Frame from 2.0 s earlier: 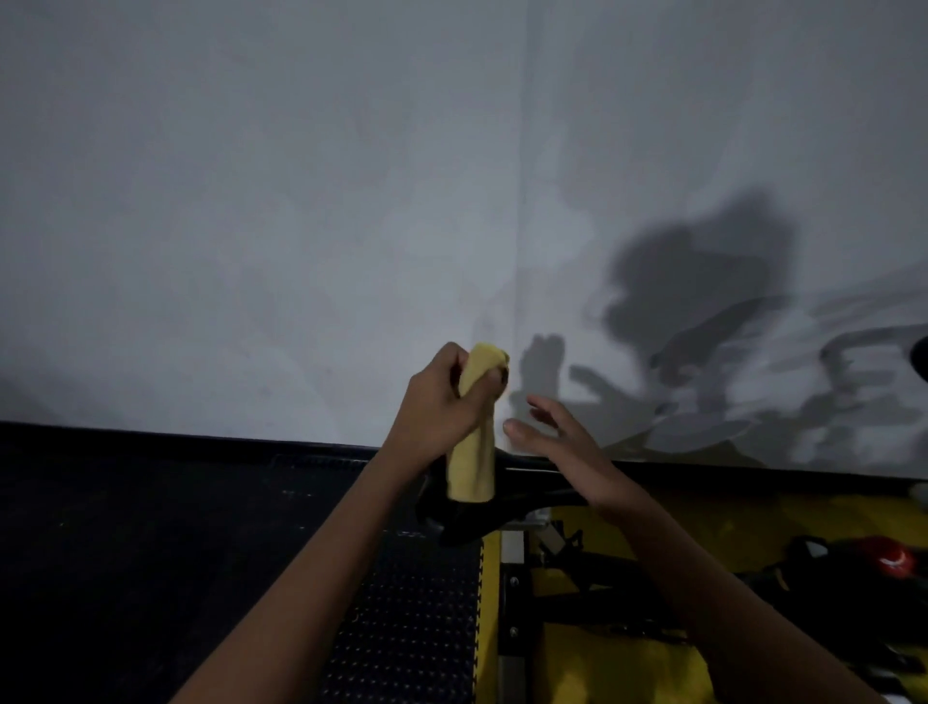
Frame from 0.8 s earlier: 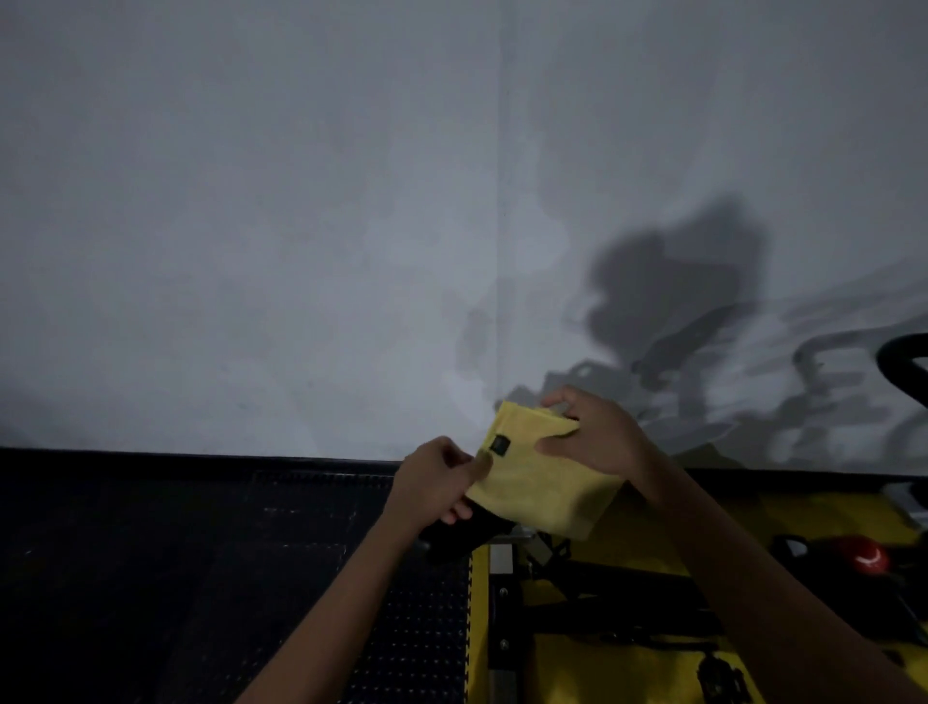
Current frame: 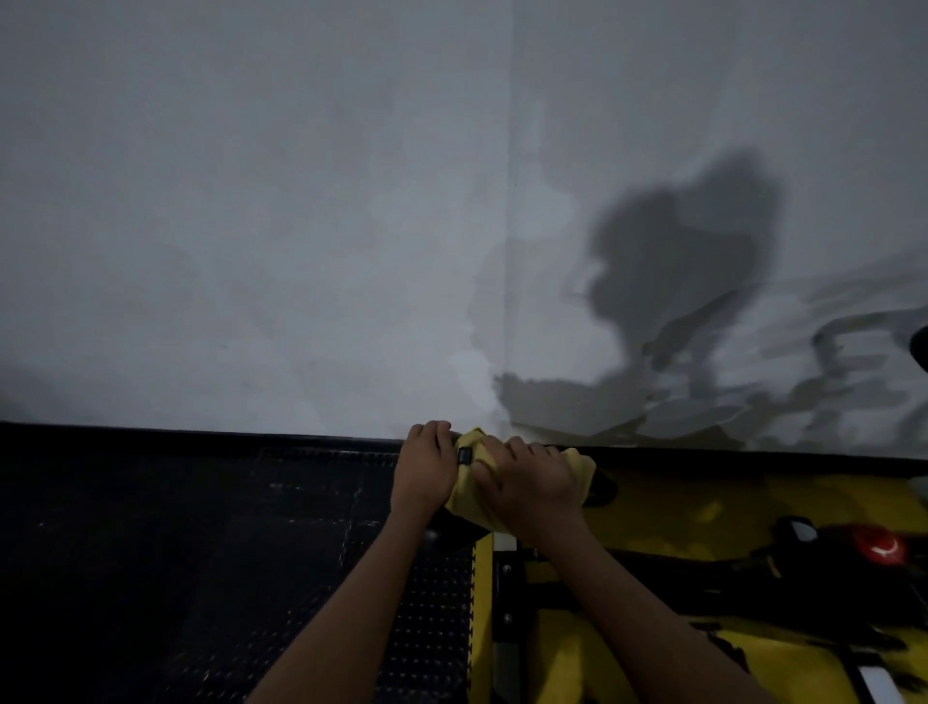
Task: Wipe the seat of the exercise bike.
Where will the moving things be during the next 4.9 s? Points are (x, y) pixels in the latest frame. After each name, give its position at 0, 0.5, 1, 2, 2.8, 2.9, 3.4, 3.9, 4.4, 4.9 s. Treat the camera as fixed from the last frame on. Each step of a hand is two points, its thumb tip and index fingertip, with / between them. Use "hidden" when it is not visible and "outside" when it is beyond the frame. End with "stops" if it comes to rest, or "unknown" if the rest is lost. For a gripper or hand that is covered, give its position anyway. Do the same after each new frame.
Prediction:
yellow towel: (519, 473) (547, 487) (534, 493) (541, 479) (497, 478) (498, 483) (514, 476) (527, 479) (543, 478) (521, 481)
left hand: (444, 430)/(451, 441) (439, 427)/(444, 441) (439, 426)/(446, 437) (432, 419)/(440, 445) (429, 422)/(435, 455) (434, 421)/(441, 448) (452, 431)/(455, 438) (457, 436)/(460, 431) stops
right hand: (478, 466)/(494, 449) (538, 436)/(551, 458) (540, 488)/(538, 465) (540, 438)/(558, 463) (503, 446)/(511, 461) (502, 466)/(519, 472) (515, 433)/(528, 459) (527, 442)/(540, 465) (555, 464)/(569, 475) (523, 490)/(531, 465)

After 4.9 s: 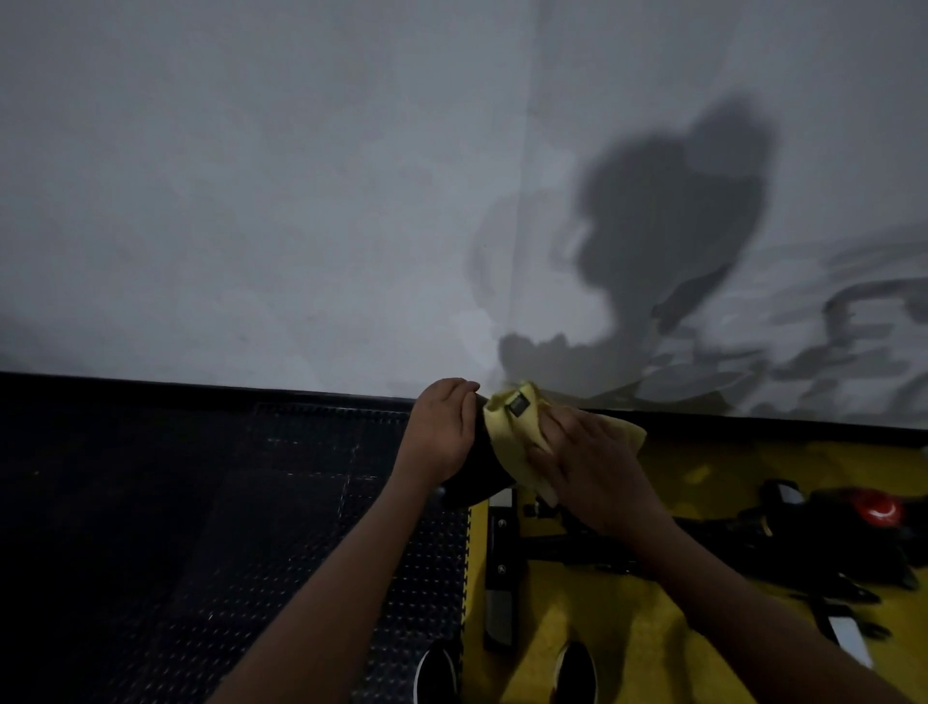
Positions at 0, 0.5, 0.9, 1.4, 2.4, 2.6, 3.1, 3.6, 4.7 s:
yellow towel: (534, 440) (520, 434) (562, 432) (530, 432) (555, 444) (517, 432) (551, 442) (544, 437) (525, 422)
right hand: (536, 448)/(544, 424) (515, 440)/(527, 426) (570, 415)/(580, 437) (529, 445)/(537, 429) (545, 391)/(565, 428) (525, 411)/(528, 420) (548, 397)/(565, 426) (556, 444)/(563, 428) (499, 407)/(516, 398)

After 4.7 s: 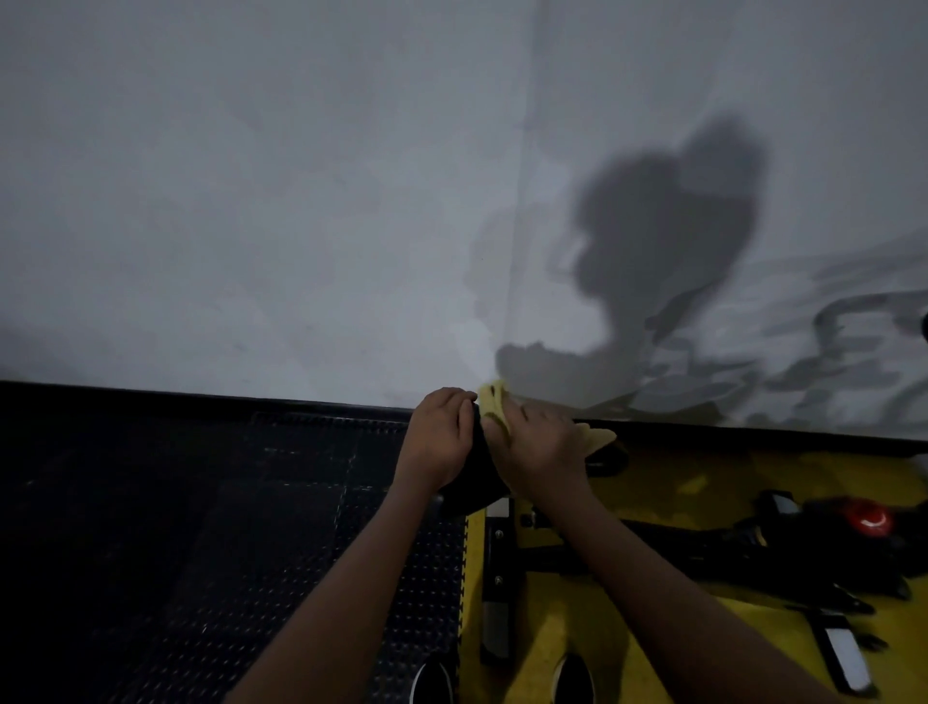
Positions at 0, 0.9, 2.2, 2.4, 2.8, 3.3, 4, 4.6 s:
yellow towel: (522, 433) (531, 425) (534, 437) (549, 443) (535, 431) (539, 429) (542, 429) (553, 447)
right hand: (496, 418)/(513, 409) (515, 455)/(518, 430) (510, 427)/(523, 417) (547, 408)/(549, 414) (499, 447)/(509, 434) (490, 421)/(491, 426) (491, 421)/(500, 413) (529, 411)/(548, 435)

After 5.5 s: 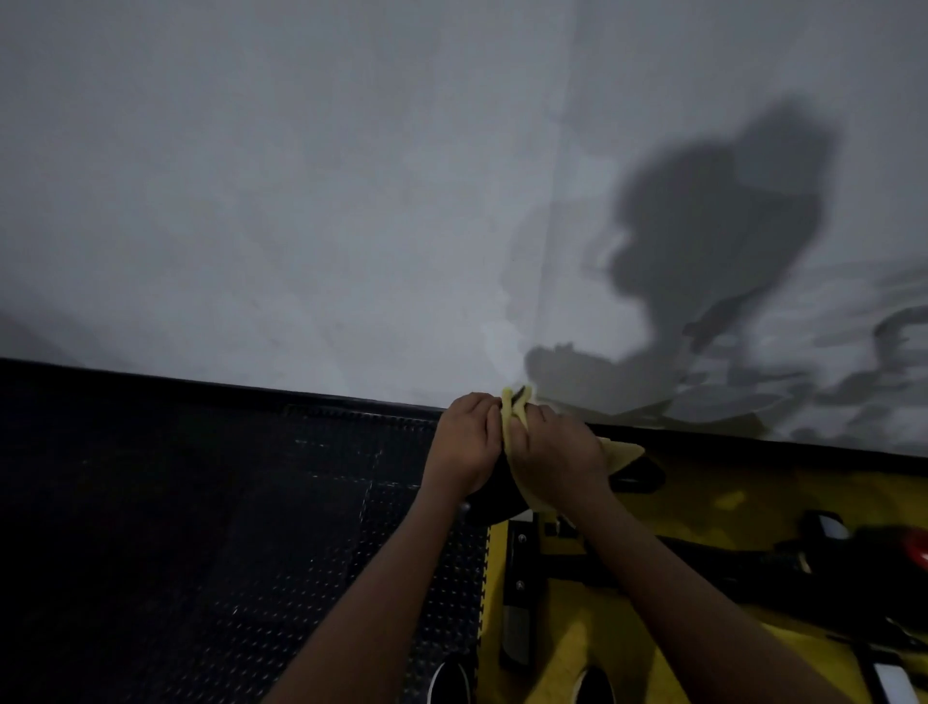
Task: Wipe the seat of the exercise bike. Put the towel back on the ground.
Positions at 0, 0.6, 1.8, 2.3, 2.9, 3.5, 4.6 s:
yellow towel: (539, 447) (562, 466) (571, 464) (565, 438) (570, 435) (470, 429) (238, 388)
left hand: (492, 406)/(500, 408) (490, 406)/(499, 404) (492, 408)/(499, 404) (494, 405)/(503, 414) (497, 410)/(497, 400) (465, 351)/(489, 375) (215, 340)/(244, 351)
right hand: (526, 425)/(529, 431) (544, 425)/(565, 440) (565, 472)/(564, 441) (519, 442)/(530, 440) (576, 390)/(570, 407) (490, 369)/(460, 380) (304, 352)/(313, 396)

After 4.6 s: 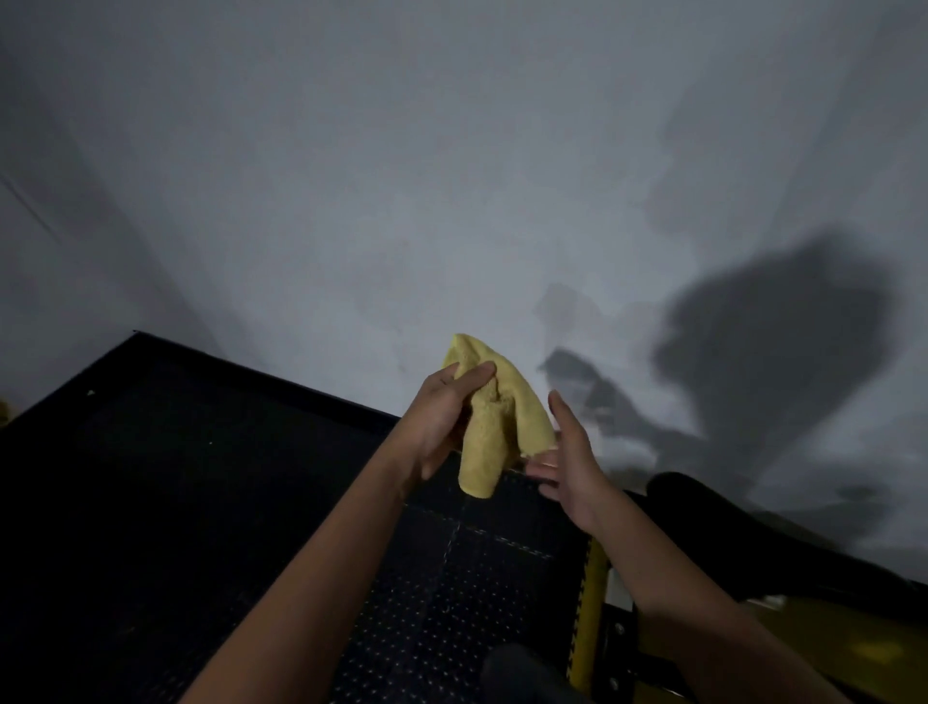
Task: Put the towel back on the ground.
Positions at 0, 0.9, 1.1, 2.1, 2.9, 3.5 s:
yellow towel: (497, 412) (456, 325) (457, 309) (444, 347) (460, 498) (480, 539)
left hand: (491, 367)/(503, 380) (451, 297)/(460, 302) (445, 293)/(443, 287) (422, 339)/(421, 328) (440, 483)/(447, 485) (455, 538)/(463, 537)
right hand: (548, 391)/(523, 432) (482, 316)/(476, 324) (482, 291)/(503, 288) (467, 341)/(472, 336) (478, 507)/(478, 504) (493, 563)/(492, 556)

